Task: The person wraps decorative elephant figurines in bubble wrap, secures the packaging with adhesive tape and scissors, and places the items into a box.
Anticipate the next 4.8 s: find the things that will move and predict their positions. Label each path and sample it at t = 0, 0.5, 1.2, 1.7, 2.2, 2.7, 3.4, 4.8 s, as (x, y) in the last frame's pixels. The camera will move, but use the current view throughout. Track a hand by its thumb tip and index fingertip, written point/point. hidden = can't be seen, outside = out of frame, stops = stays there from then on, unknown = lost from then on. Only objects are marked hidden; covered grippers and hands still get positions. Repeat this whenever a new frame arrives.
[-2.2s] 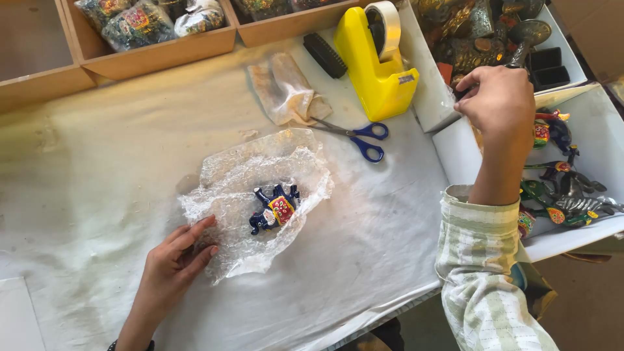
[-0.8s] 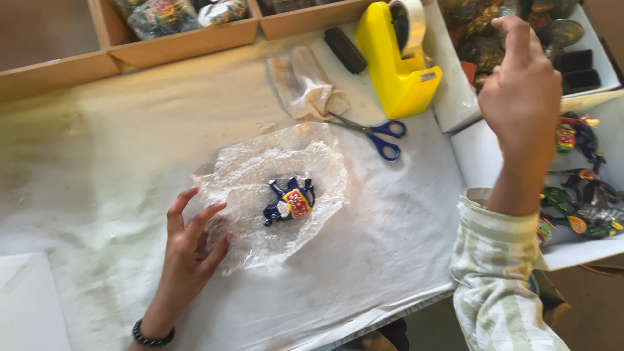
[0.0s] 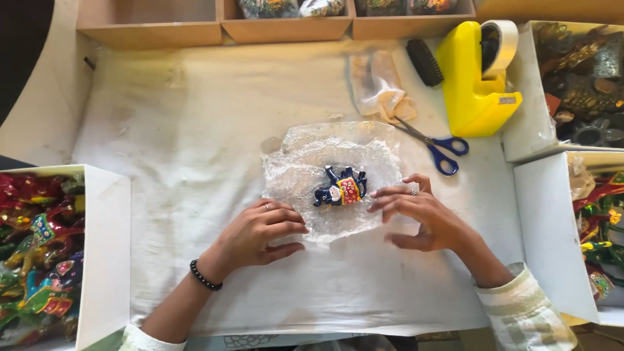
blue-handled scissors: (433, 145) (433, 145) (433, 145) (433, 145) (433, 145) (435, 146) (440, 173) (355, 300)
left hand: (300, 248)/(304, 232) (299, 241)/(300, 238) (315, 252)/(311, 242) (318, 252)/(321, 249) (316, 262)/(319, 256) (324, 258)/(316, 244) (314, 270)/(319, 252) (314, 261)/(326, 239)
right hand: (384, 241)/(384, 224) (377, 233)/(378, 227) (334, 252)/(331, 241) (336, 250)/(336, 242) (338, 244)/(339, 239) (456, 157)/(454, 145) (450, 189)/(454, 168) (358, 321)/(346, 319)

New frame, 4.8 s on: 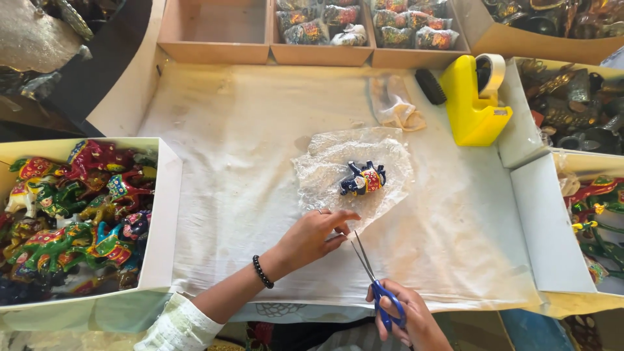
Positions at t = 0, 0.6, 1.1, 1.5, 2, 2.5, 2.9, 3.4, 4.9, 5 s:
bubble wrap sheet: (353, 175) (350, 174) (354, 173) (355, 174) (357, 176) (356, 173) (357, 172) (360, 160) stops
blue-handled scissors: (376, 284) (370, 279) (369, 276) (383, 274) (475, 168) stops
left hand: (345, 238)/(357, 217) (344, 238)/(360, 216) (343, 234)/(349, 228) (345, 229)/(343, 227) (346, 241)/(357, 223) (331, 229)/(339, 224) (331, 228)/(342, 221) (317, 199)/(322, 191) (362, 176)/(354, 173) (358, 176)/(350, 167)
right hand: (383, 293)/(370, 299) (372, 289)/(365, 294) (369, 290)/(361, 286) (383, 288)/(371, 288) (478, 181)/(482, 179) (388, 220)/(381, 215) (395, 220)/(387, 218) (391, 181)/(390, 175) (372, 166)/(369, 162) (371, 164)/(368, 161)

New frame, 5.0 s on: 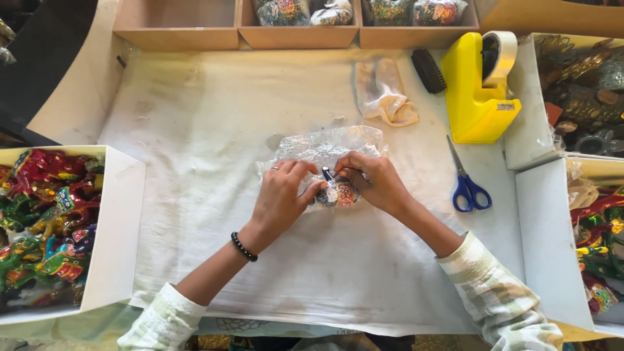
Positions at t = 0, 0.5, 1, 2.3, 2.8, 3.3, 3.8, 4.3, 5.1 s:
dark blue painted elephant figurine: (335, 190) (340, 188) (337, 186) (322, 190) (330, 184) (336, 188) stops
bubble wrap sheet: (327, 164) (316, 167) (321, 166) (309, 177) (322, 182) (330, 187) stops
left hand: (325, 185)/(317, 175) (333, 213)/(331, 181) (336, 214)/(329, 181) (325, 204)/(320, 170) (320, 198)/(314, 200) (329, 217)/(332, 212) (331, 213)/(328, 210) stops
right hand: (344, 170)/(340, 166) (343, 169)/(338, 162) (336, 130)/(330, 110) (333, 205)/(327, 194) (345, 209)/(332, 199) (459, 125)/(465, 110) (526, 92)/(532, 76) (516, 92)/(539, 82) (512, 104)/(533, 98)

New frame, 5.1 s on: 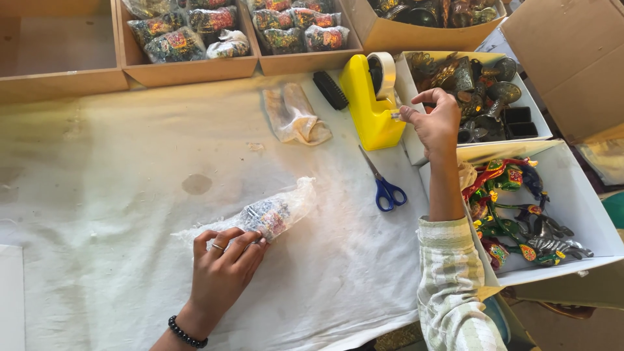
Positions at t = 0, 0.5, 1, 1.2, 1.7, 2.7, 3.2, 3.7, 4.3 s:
dark blue painted elephant figurine: (265, 217) (263, 218) (264, 218) (265, 218) (263, 218) (250, 220) (256, 217) (253, 219) (277, 225)
bubble wrap sheet: (260, 216) (258, 216) (259, 216) (260, 216) (258, 216) (243, 221) (249, 221) (239, 221) (272, 210)
left hand: (264, 246)/(259, 244) (264, 247)/(257, 246) (264, 246)/(257, 246) (264, 246)/(257, 245) (260, 244)/(254, 245) (249, 249)/(251, 244) (249, 248)/(251, 244) (251, 248)/(251, 249) (267, 257)/(280, 248)
right hand: (400, 110)/(414, 103) (397, 116)/(406, 105) (394, 123)/(405, 101) (395, 123)/(408, 100) (417, 125)/(422, 97) (270, 234)/(255, 207) (287, 227)/(273, 175) (270, 197)/(248, 189) (311, 230)/(297, 235)

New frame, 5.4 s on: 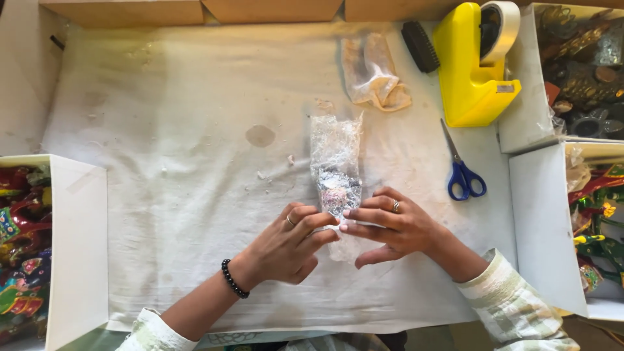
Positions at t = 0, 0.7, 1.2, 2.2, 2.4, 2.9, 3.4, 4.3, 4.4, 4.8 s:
dark blue painted elephant figurine: (337, 195) (338, 187) (336, 188) (332, 187) (333, 189) (334, 190) (335, 191) (349, 207) (347, 212) (313, 163)
bubble wrap sheet: (337, 177) (339, 170) (337, 166) (332, 167) (332, 169) (334, 166) (336, 166) (352, 176) (350, 180) (308, 143)
left hand: (313, 253)/(336, 236) (335, 222)/(337, 206) (327, 208)/(330, 198) (329, 206)/(334, 208) (324, 205)/(328, 210) (338, 226)/(334, 211) (336, 215)/(336, 201) (338, 243)/(331, 177) (340, 250)/(337, 182) (314, 188)/(316, 163)
right hand: (356, 256)/(344, 226) (354, 214)/(359, 190) (354, 214)/(355, 195) (341, 221)/(348, 205) (341, 226)/(346, 210) (343, 222)/(350, 210) (342, 214)/(367, 181) (352, 239)/(348, 197) (354, 243)/(350, 202) (506, 88)/(515, 74)

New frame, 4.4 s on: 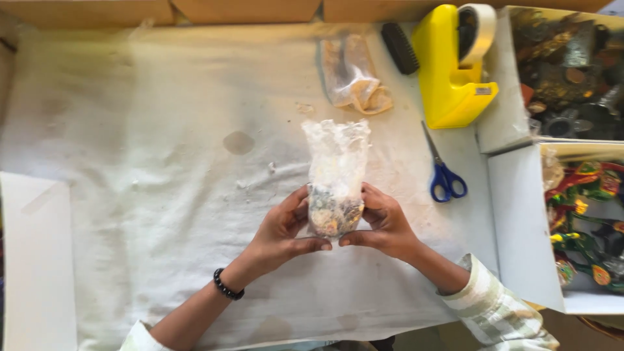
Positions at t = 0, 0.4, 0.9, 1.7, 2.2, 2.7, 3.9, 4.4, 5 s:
dark blue painted elephant figurine: (334, 213) (299, 165) (305, 169) (307, 170) (308, 172) (311, 173) (314, 173) (313, 177) (325, 185)
bubble wrap sheet: (336, 180) (294, 145) (301, 148) (305, 149) (307, 150) (309, 152) (309, 151) (304, 146) (324, 155)
left hand: (328, 251)/(324, 183) (301, 190)/(302, 164) (305, 194)/(309, 169) (304, 192)/(311, 167) (307, 196)/(311, 171) (308, 198)/(312, 171) (312, 199)/(314, 173) (320, 204)/(315, 173) (329, 218)/(319, 175)
right hand: (343, 243)/(337, 202) (483, 89)/(490, 75) (492, 75)/(504, 69) (495, 81)/(548, 61) (491, 84)/(547, 66) (483, 91)/(534, 68) (385, 177)/(390, 151) (334, 204)/(331, 172) (338, 200)/(343, 139)

